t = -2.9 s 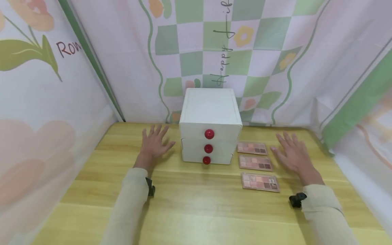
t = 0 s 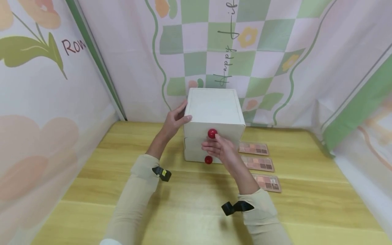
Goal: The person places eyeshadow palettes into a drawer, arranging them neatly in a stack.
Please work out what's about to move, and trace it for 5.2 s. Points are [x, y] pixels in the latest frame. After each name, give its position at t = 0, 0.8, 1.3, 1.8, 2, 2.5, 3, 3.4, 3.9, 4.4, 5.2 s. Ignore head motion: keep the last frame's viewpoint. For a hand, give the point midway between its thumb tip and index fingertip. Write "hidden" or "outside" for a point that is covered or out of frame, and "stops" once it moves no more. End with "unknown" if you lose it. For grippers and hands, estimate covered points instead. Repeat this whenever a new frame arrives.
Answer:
white drawer with red knob: [213, 131] [213, 131] [213, 134] [213, 139] [213, 141] [214, 146] [214, 152] [213, 155] stops
right hand: [219, 137] [217, 135] [218, 138] [217, 144] [217, 146] [218, 152] [218, 158] [216, 163] [217, 164] [231, 168] [279, 153]

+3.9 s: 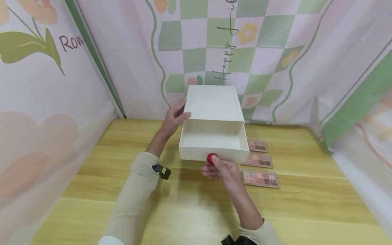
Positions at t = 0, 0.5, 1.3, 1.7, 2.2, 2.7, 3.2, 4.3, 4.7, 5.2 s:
right hand: [217, 161] [231, 165] [278, 150] [282, 141] [273, 144] [270, 145] [268, 145] [269, 146] [270, 146] [273, 143]

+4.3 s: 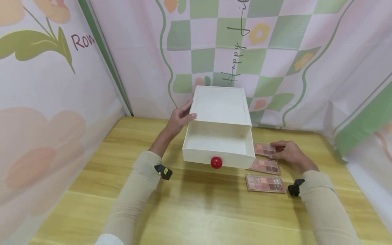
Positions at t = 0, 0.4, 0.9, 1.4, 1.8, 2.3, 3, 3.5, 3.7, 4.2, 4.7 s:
pink eyeshadow palette: [262, 150] [262, 150] [263, 147] [269, 139] [273, 136] [279, 132] [283, 126] [268, 126] [259, 128] [239, 130] [223, 133]
right hand: [277, 151] [279, 151] [281, 148] [290, 142] [295, 140] [301, 135] [308, 131] [292, 130] [284, 131] [263, 133] [246, 136]

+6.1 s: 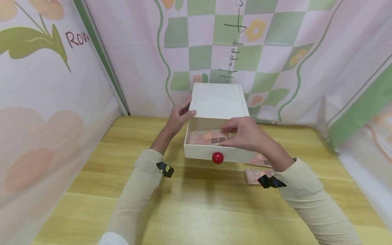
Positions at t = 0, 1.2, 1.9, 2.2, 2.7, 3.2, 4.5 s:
right hand: [228, 139] [244, 133] [271, 140] [278, 142] [282, 147] [281, 156] [276, 159]

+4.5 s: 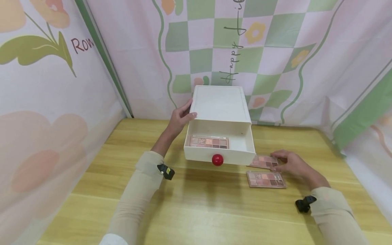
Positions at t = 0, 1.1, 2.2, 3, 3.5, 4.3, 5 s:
pink eyeshadow palette: [264, 162] [264, 162] [268, 156] [275, 148] [279, 141] [268, 130] [236, 131]
right hand: [279, 161] [277, 163] [284, 157] [295, 150] [299, 144] [290, 133] [255, 133]

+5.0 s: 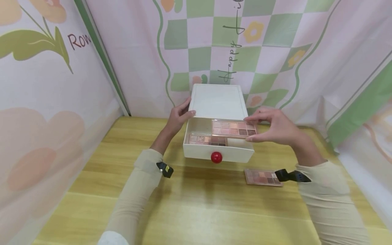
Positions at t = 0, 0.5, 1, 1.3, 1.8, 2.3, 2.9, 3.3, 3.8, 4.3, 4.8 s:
pink eyeshadow palette: [235, 129] [222, 130] [214, 134] [212, 135] [209, 138] stops
right hand: [254, 131] [241, 133] [233, 137] [231, 137] [226, 140] [227, 136] [235, 134] [245, 133] [262, 135] [277, 151] [284, 162]

